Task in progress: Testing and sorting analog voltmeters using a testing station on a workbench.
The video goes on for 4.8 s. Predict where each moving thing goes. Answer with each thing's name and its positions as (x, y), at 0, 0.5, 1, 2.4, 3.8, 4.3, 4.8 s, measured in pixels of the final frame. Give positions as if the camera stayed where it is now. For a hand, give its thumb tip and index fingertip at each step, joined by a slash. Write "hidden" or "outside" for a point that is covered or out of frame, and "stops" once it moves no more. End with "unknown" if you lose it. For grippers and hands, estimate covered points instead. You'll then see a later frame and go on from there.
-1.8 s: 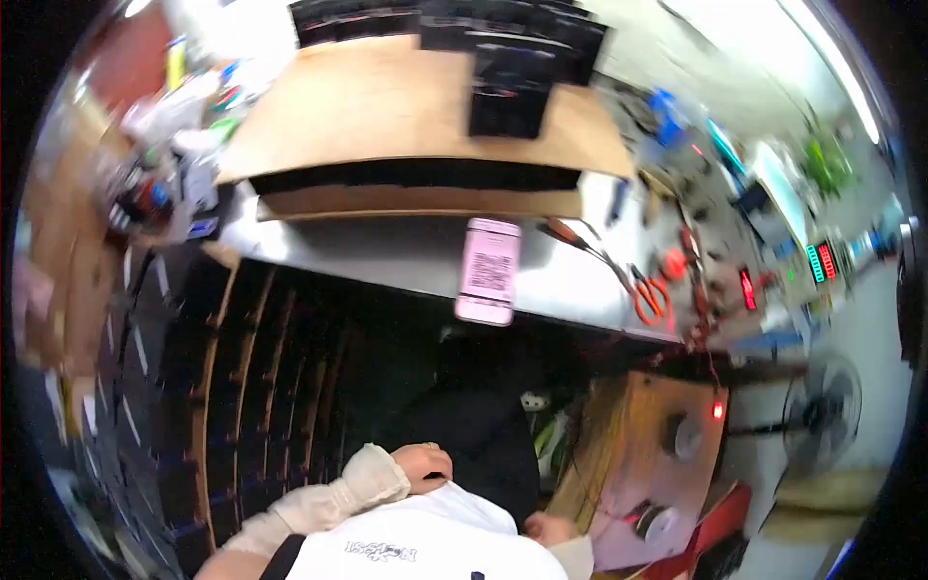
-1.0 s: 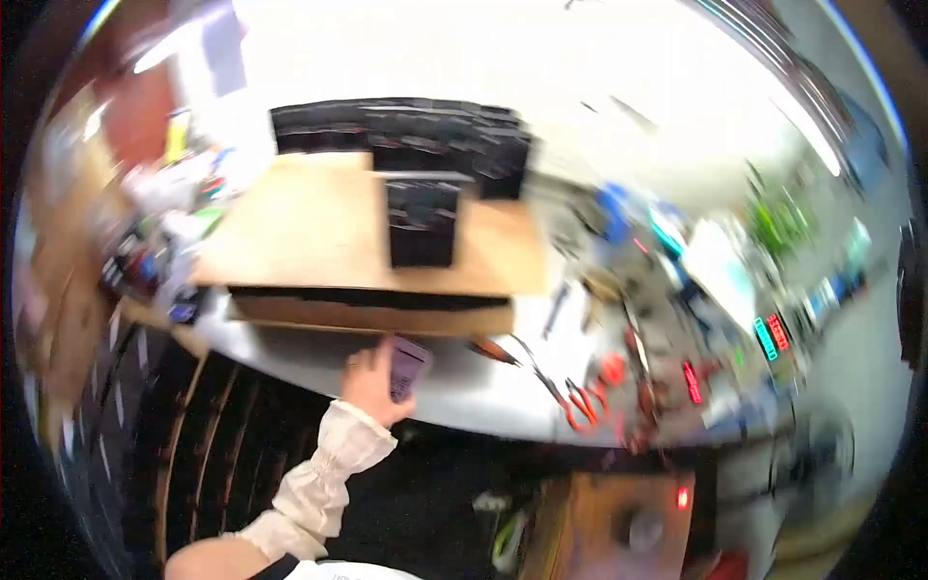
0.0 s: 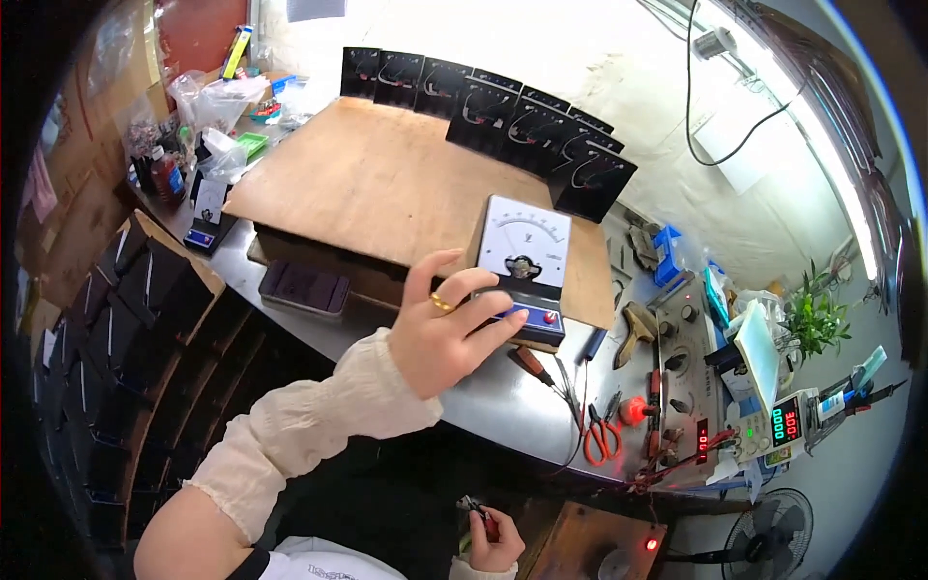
black analog voltmeter: (521, 271) (531, 275) (481, 398) (478, 399) outside stops
red and black alligator clip leads: (477, 512) (499, 501) (466, 469) (492, 460) hidden hidden hidden
left hand: (496, 329)/(513, 320) (501, 288)/(523, 194) (454, 409)/(472, 342) (451, 411)/(468, 335) unknown
right hand: (477, 510)/(486, 507) (483, 496)/(497, 491) (453, 462)/(467, 461) (489, 459)/(500, 457) outside stops

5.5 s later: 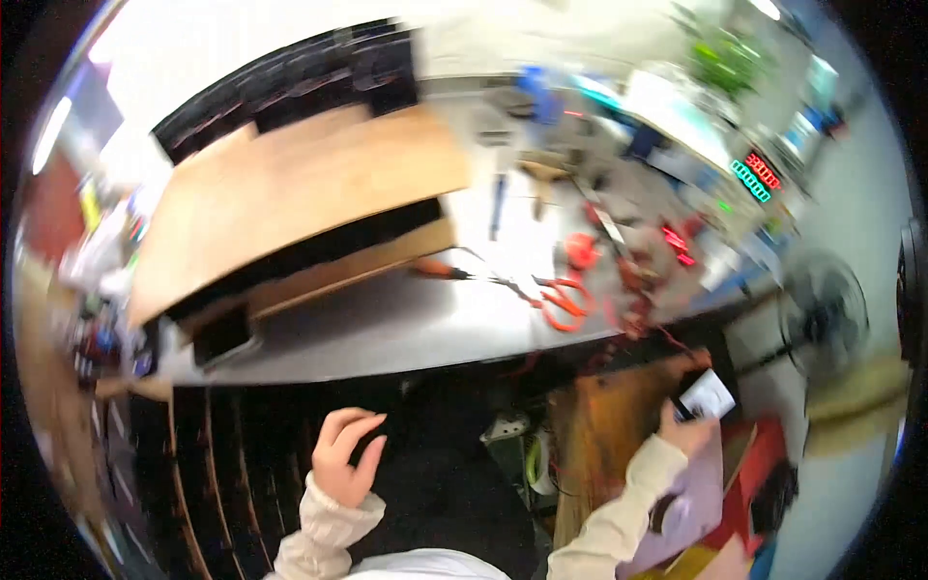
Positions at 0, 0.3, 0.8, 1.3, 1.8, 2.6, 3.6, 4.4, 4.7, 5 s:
black analog voltmeter: (703, 399) (689, 397) (407, 342) (408, 334) (407, 335) (419, 331) hidden hidden hidden hidden
red and black alligator clip leads: hidden hidden (448, 386) (454, 391) (456, 392) (447, 440) hidden hidden (476, 435) (459, 429)
left hand: (378, 441)/(377, 420) (388, 440)/(373, 403) (398, 369)/(352, 291) (400, 367)/(359, 281) (400, 367)/(354, 280) (414, 360)/(360, 281) unknown
right hand: (663, 400)/(710, 406) (651, 396)/(706, 401) (425, 388)/(462, 324) (448, 402)/(462, 392) (445, 398)/(460, 392) (432, 440)/(445, 436) (435, 419)/(443, 408) (450, 434)/(459, 423) (464, 433)/(470, 424) (446, 427)/(454, 421)

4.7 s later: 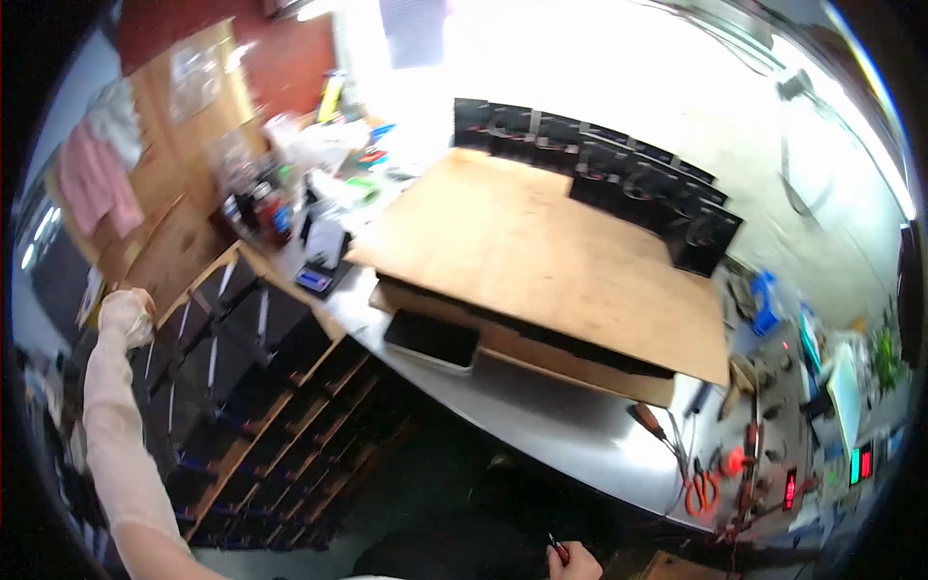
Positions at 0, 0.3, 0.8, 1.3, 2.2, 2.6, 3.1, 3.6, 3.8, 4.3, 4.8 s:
black analog voltmeter: (705, 238) (705, 238) (698, 260) (634, 316) (595, 449) (590, 450) (581, 444) outside outside stops
red and black alligator clip leads: (560, 551) (554, 540) (555, 577) (577, 530) (562, 507) (593, 503) (588, 499) hidden hidden hidden hidden
left hand: (149, 306)/(154, 298) (547, 221)/(572, 154) (685, 280)/(701, 281) (613, 340)/(597, 240) (569, 465)/(594, 385) (566, 463)/(591, 384) (559, 460)/(584, 381) (544, 550)/(593, 522) (549, 551)/(586, 538) (530, 573)/(569, 566) (519, 567)/(559, 559)
right hand: (553, 545)/(562, 541) (547, 532)/(556, 532) (551, 566)/(559, 566) (564, 525)/(577, 524) (548, 504)/(567, 503) (591, 505)/(601, 510) (579, 496)/(608, 488) outside unknown

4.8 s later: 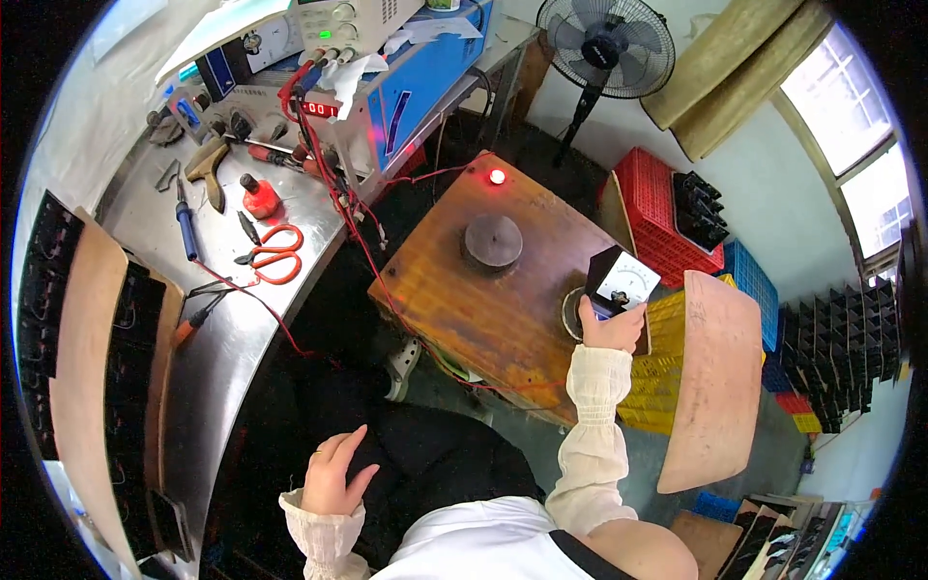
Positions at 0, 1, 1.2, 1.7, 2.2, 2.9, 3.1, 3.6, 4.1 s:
black analog voltmeter: (621, 283) (528, 194) (536, 187) (219, 410) (213, 413) (210, 416) (211, 415) hidden hidden
left hand: (374, 470)/(361, 429) (325, 477)/(301, 440) (326, 483)/(304, 453) (241, 428)/(167, 417) (235, 436)/(159, 409) (231, 436)/(159, 412) (235, 436)/(176, 430) unknown
right hand: (584, 300)/(648, 300) (501, 226)/(538, 196) (510, 213)/(558, 190) (264, 444)/(223, 367) (289, 432)/(284, 408) (288, 411)/(289, 402) (292, 421)/(293, 413) (289, 426)/(293, 420) (249, 339)/(256, 339)

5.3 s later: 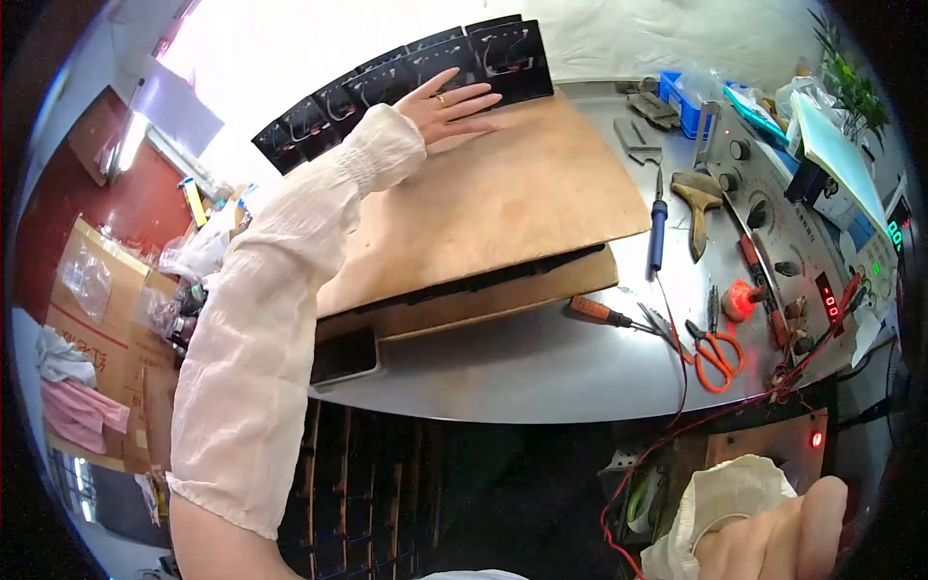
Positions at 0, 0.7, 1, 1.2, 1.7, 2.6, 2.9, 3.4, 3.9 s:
black analog voltmeter: (386, 90) (345, 137) (333, 196) (332, 206) (363, 254) (536, 376) (537, 375) (539, 377) (530, 374)
black analog voltmeter: (445, 70) (410, 109) (407, 165) stops
black analog voltmeter: (513, 64) (489, 95) (486, 120) stops
red and black alligator clip leads: hidden hidden hidden hidden (602, 500) (561, 452) (602, 437) (586, 434) (582, 430)
left hand: (432, 119)/(494, 118) (435, 154)/(475, 139) (389, 202)/(345, 119) (335, 216)/(301, 178) (371, 287)/(303, 229) (526, 400)/(490, 316) (527, 402)/(488, 316) (525, 405)/(486, 319) (521, 402)/(480, 318)

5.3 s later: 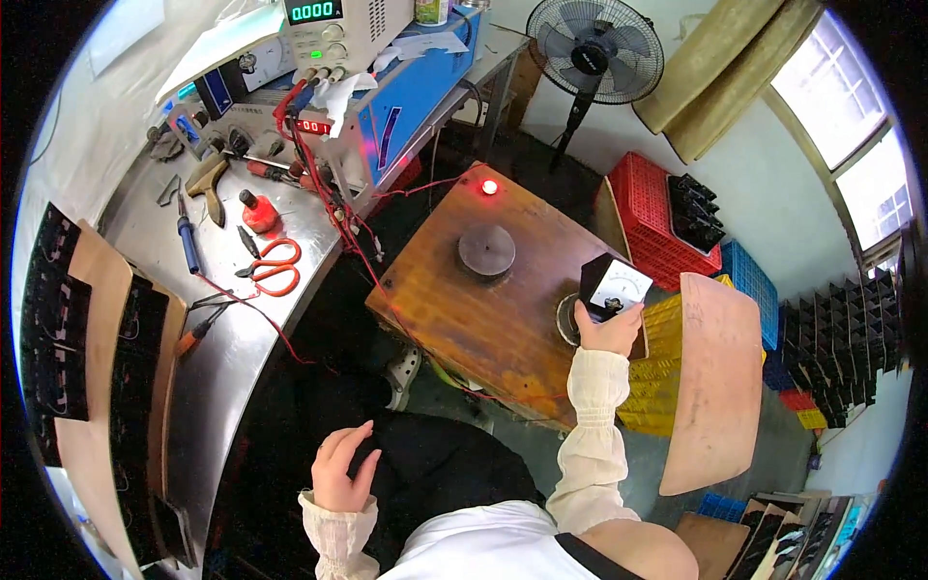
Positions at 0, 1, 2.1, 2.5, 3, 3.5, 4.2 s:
black analog voltmeter: (613, 287) (614, 284) (215, 420) (213, 425) (211, 425) (346, 331) (491, 219)
left hand: (375, 455)/(368, 426) (366, 459)/(354, 429) (235, 443)/(162, 421) (237, 444)/(160, 423) (234, 445)/(158, 424) (275, 477)/(222, 450) (282, 464)/(261, 454)
right hand: (578, 304)/(643, 301) (581, 304)/(628, 290) (266, 439)/(243, 391) (274, 430)/(250, 390) (268, 429)/(248, 394) (337, 386)/(371, 297) (470, 230)/(496, 214)

